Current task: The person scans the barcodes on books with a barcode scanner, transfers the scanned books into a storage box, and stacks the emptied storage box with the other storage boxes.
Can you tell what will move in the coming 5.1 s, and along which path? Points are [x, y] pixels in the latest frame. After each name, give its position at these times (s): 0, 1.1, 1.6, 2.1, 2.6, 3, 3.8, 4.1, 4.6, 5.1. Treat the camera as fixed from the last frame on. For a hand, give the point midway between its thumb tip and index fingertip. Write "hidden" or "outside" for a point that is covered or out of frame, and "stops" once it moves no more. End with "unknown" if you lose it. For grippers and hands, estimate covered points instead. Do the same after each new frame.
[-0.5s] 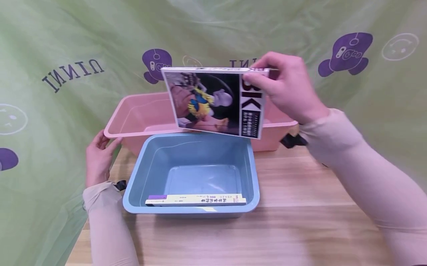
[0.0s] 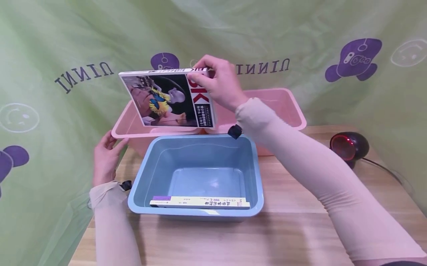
dark-covered BK book: [171, 99] [147, 117] [148, 124] [153, 128] stops
right hand: [191, 73] [163, 105] [169, 123] [178, 130] [177, 126] [174, 118] [196, 134] [215, 154] [227, 188] [229, 199]

